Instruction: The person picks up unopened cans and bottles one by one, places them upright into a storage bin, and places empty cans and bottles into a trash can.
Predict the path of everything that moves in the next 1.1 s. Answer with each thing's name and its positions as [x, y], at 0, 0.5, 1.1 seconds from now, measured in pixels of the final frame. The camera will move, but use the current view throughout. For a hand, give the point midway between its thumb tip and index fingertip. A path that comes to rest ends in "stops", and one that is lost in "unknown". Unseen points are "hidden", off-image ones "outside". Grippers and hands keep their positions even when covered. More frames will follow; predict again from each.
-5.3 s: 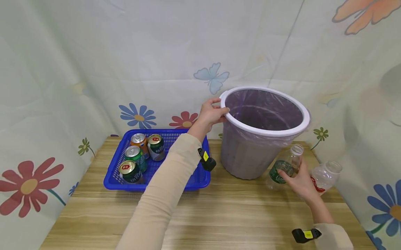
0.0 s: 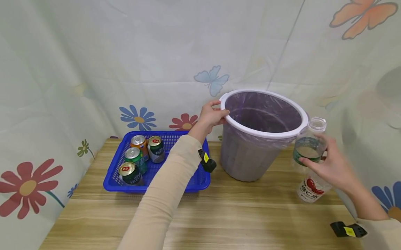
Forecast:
clear plastic bottle with green label: [310, 148] [319, 138] [327, 127]
right hand: [308, 146] [317, 138] [324, 126]

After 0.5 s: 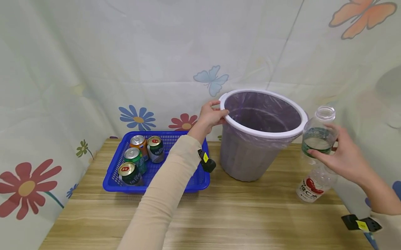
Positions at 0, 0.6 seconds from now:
clear plastic bottle with green label: [318, 138] [326, 126]
right hand: [316, 138] [323, 126]

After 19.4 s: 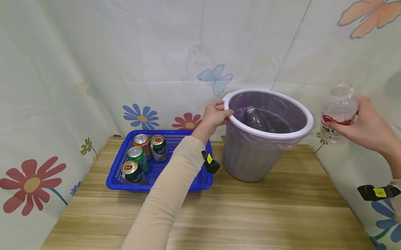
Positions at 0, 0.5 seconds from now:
clear plastic bottle with red and white label: [338, 115] [333, 102]
right hand: [325, 116] [320, 106]

